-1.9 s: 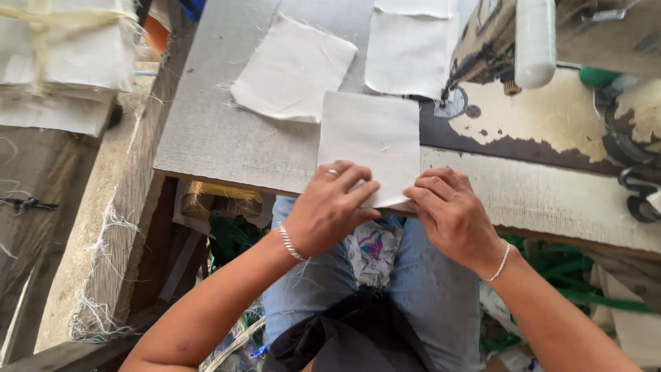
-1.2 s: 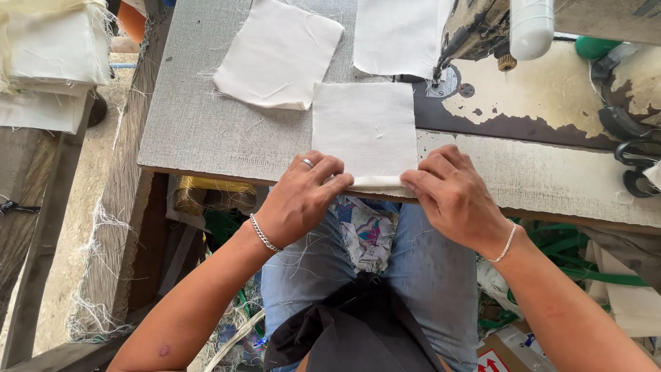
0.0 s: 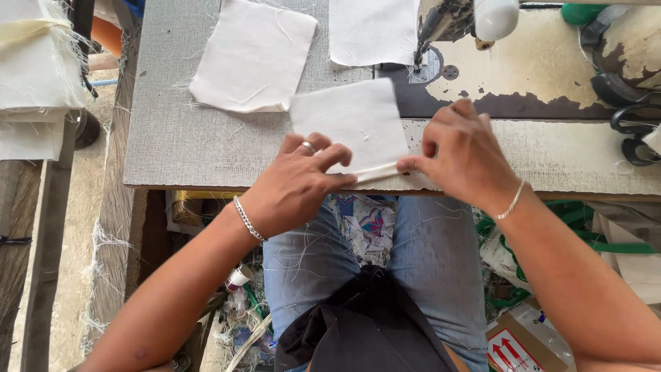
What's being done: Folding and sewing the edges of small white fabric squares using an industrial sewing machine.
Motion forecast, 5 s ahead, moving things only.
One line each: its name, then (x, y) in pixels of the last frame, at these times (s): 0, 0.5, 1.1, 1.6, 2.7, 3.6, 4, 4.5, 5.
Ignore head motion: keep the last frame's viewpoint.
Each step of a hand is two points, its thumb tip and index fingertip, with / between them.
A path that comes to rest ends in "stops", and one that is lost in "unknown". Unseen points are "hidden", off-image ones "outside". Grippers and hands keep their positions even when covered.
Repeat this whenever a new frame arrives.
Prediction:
white fabric square: (350, 131) (366, 130) (368, 113) (371, 106) (372, 38) (369, 24) stops
white fabric square: (254, 57) (254, 57) (254, 57) (254, 57) (254, 57) (254, 53) (258, 50) (337, 133) (338, 132)
left hand: (329, 178)/(355, 186) (399, 164)/(410, 151) (411, 138)/(422, 108) (404, 160)/(419, 137) (402, 111)/(413, 88) (261, 108)/(258, 111) (226, 42)/(223, 36) (346, 192)/(348, 183) (320, 185)/(332, 184)
right hand: (403, 160)/(431, 160) (417, 128)/(422, 109) (422, 99)/(420, 75) (422, 163)/(420, 140) (422, 111)/(434, 99) (418, 102)/(424, 68) (419, 101)/(437, 68) (388, 180)/(388, 179) (384, 174)/(389, 172)

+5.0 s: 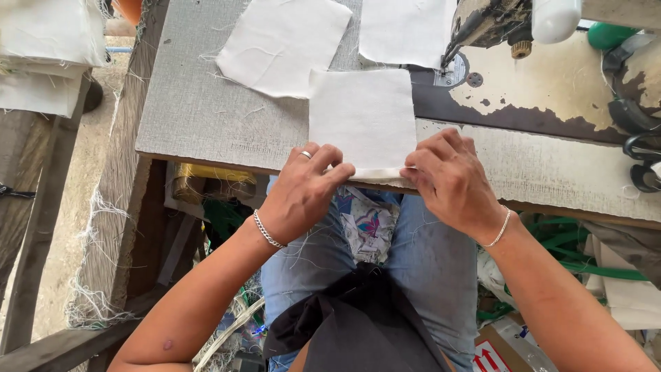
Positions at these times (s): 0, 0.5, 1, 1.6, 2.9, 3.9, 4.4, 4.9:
white fabric square: (362, 122) (364, 124) (362, 118) (371, 128) (401, 113) (411, 98) (410, 93) (417, 18)
left hand: (340, 173)/(352, 172) (338, 177)/(341, 179) (325, 161)/(332, 158) (377, 177)/(395, 172) (440, 146)/(452, 101) (418, 175)/(436, 154) (420, 168)/(436, 148) (424, 121)/(443, 77)
right hand: (405, 169)/(409, 168) (406, 182)/(409, 177) (405, 158)/(417, 164) (437, 114)/(475, 115) (451, 111)/(450, 84) (438, 178)/(439, 152) (436, 173)/(436, 145) (445, 114)/(459, 101)

